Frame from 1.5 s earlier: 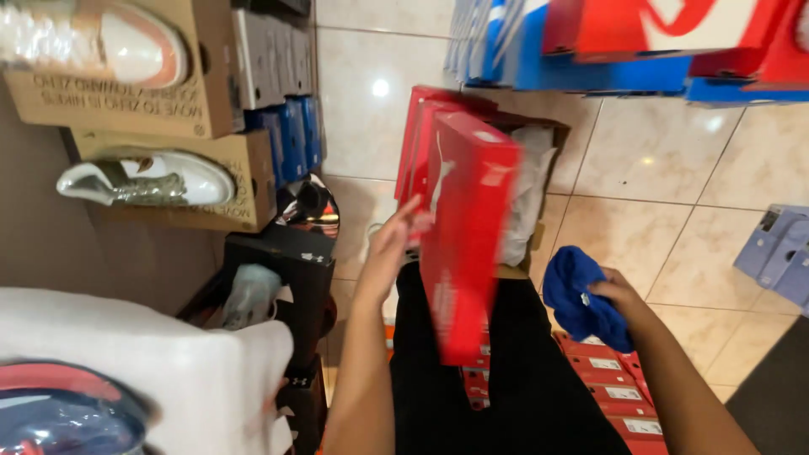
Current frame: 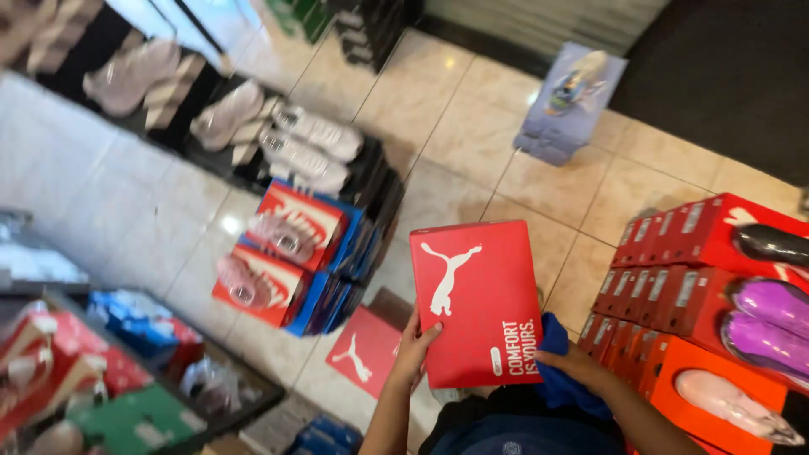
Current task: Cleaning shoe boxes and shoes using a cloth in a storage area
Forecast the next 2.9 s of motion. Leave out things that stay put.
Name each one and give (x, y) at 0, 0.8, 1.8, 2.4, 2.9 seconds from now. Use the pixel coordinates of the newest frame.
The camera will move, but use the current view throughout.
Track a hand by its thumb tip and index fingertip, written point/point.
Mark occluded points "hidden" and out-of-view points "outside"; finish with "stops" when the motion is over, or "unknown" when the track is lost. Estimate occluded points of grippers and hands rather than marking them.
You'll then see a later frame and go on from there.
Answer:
red Puma shoe box: (475, 303) (735, 135) (696, 160) (694, 170) (693, 176)
blue cloth: (562, 370) (726, 284) (678, 202) (683, 207) (678, 209)
left hand: (439, 327)/(426, 300) (691, 135)/(676, 128) (683, 149)/(656, 146) (677, 164)/(659, 161) (666, 171)/(656, 166)
right hand: (541, 356)/(539, 342) (739, 267)/(715, 256) (700, 198)/(685, 214) (693, 195)/(693, 213) (691, 207)/(688, 213)

